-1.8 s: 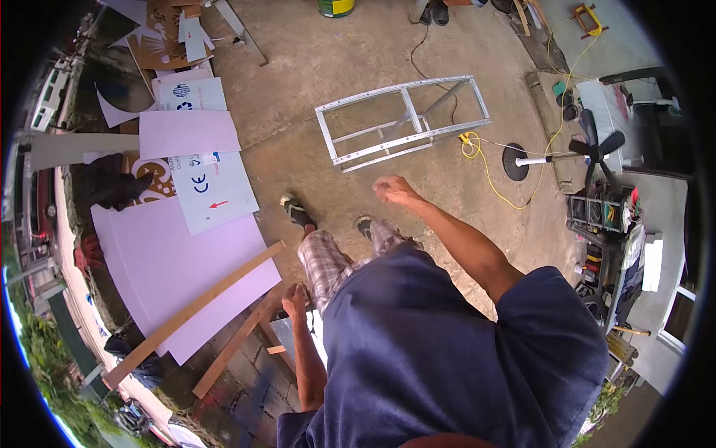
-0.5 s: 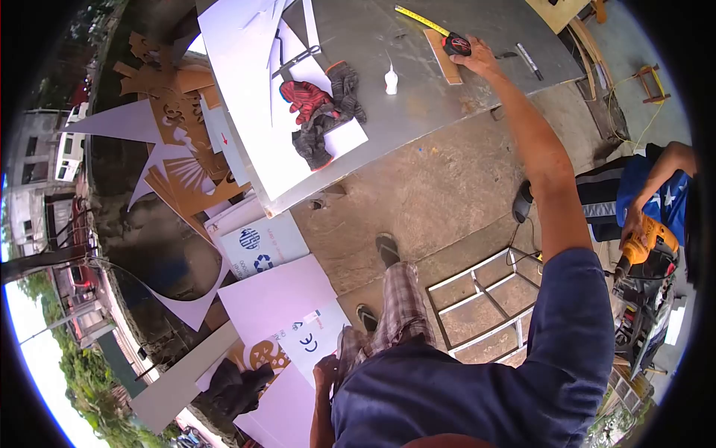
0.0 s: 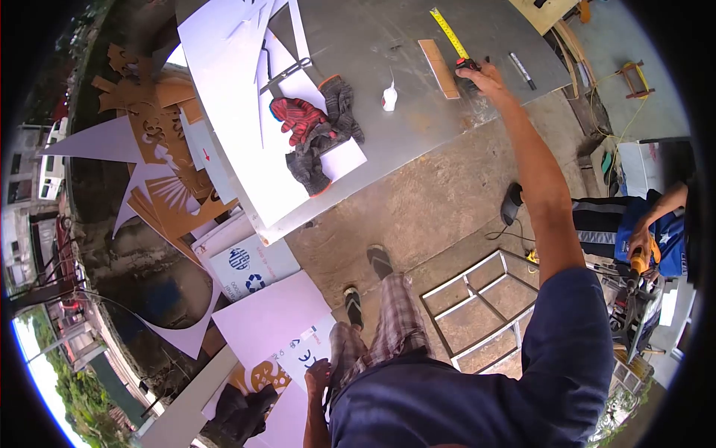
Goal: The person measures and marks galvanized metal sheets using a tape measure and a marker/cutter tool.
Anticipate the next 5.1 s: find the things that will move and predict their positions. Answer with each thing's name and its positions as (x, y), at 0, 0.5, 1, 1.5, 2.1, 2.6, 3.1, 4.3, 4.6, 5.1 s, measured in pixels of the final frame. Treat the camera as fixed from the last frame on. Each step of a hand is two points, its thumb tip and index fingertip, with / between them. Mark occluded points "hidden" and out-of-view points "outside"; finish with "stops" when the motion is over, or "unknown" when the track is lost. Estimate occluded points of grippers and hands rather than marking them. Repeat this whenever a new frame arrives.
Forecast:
black and red tape measure with yellow blade: (467, 67) (460, 352) (443, 425) (458, 447) (504, 447) outside outside outside outside outside
left hand: (327, 365)/(327, 360) (408, 339)/(411, 329) (462, 415)/(458, 412) (472, 446)/(469, 443) (535, 428)/(530, 428) (532, 441)/(528, 440) outside/(519, 447) outside outside outside
right hand: (458, 71)/(472, 65) (472, 354)/(465, 330) (462, 424)/(452, 416) (466, 447)/(466, 438) (508, 444)/(506, 437) outside outside outside outside outside

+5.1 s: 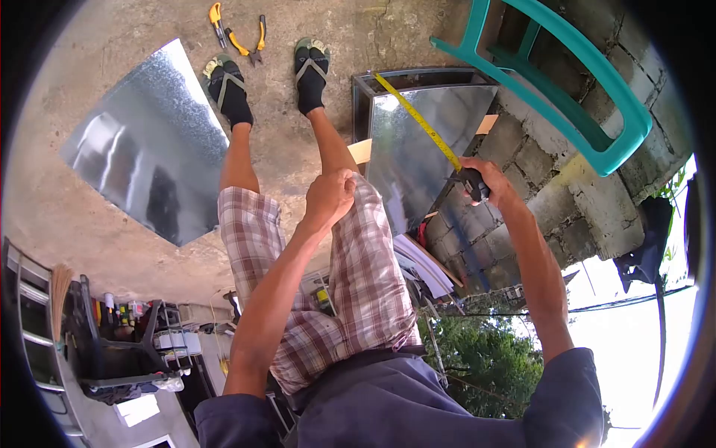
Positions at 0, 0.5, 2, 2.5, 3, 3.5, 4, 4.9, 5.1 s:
black and red tape measure with yellow blade: (473, 185) (458, 158) (449, 175) (450, 170) (449, 168) (442, 174) stops
left hand: (350, 181)/(349, 177) (398, 164)/(391, 146) (396, 107)/(394, 104) (396, 107)/(396, 105) (397, 107)/(396, 105) (393, 108)/(392, 107) stops
right hand: (462, 160)/(462, 171) (447, 132)/(446, 145) (440, 141)/(434, 147) (447, 134)/(434, 144) (445, 132)/(435, 143) (439, 141)/(432, 148) (438, 140)/(430, 148) stops

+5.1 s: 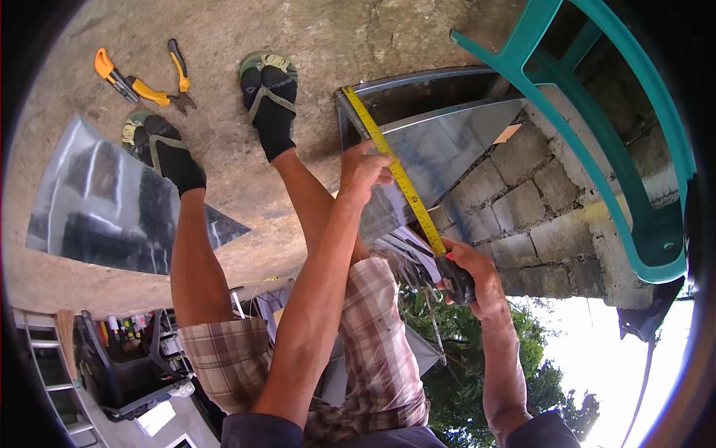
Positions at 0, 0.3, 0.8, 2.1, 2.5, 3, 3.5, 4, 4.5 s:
black and red tape measure with yellow blade: (455, 279) (454, 279) (454, 279) (453, 278) (451, 278) (443, 284) (447, 347) (476, 377) (459, 348)
left hand: (390, 156)/(388, 146) (389, 156)/(386, 146) (389, 157)/(387, 147) (387, 140)/(387, 145) (387, 139)/(388, 146) (382, 141)/(383, 146) (390, 189)/(386, 186) (528, 274)/(520, 263) (387, 117)/(377, 94)
right hand: (460, 247)/(441, 242) (460, 247)/(440, 241) (460, 247)/(440, 242) (459, 247)/(440, 243) (456, 250)/(441, 241) (449, 258)/(428, 247) (457, 345)/(430, 313) (488, 375)/(467, 353) (468, 336)/(446, 318)

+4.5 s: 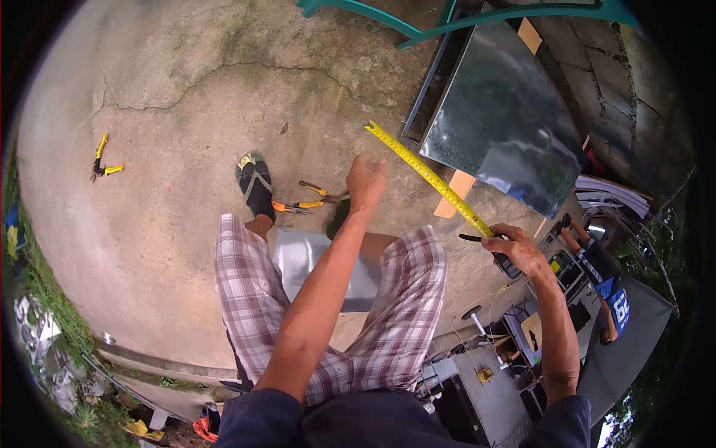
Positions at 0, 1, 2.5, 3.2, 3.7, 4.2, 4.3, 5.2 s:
black and red tape measure with yellow blade: (506, 258) (486, 182) (481, 176) (477, 172) stops
left hand: (376, 160)/(369, 154) (393, 142)/(392, 132) (395, 151)/(396, 134) (409, 142)/(394, 135) (418, 143)/(395, 134) stops
right hand: (487, 242)/(488, 237) (462, 170)/(472, 176) (449, 160)/(459, 165) (449, 157)/(456, 165) (449, 158)/(456, 166) (445, 155)/(453, 163) stops

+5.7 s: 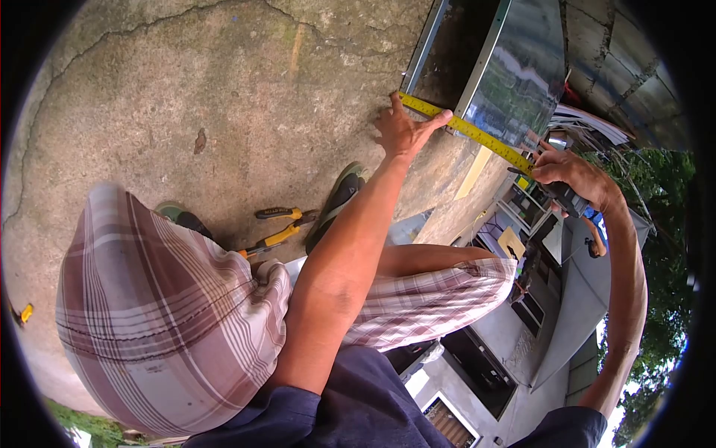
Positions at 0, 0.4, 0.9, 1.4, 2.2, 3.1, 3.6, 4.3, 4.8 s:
right hand: (538, 172)/(537, 181) (537, 171)/(537, 178) (537, 172)/(539, 182) (534, 171)/(534, 178) (531, 169)/(528, 171) (528, 165)/(529, 172) (528, 167)/(529, 174) (526, 167)/(529, 175) (526, 170)/(526, 169)

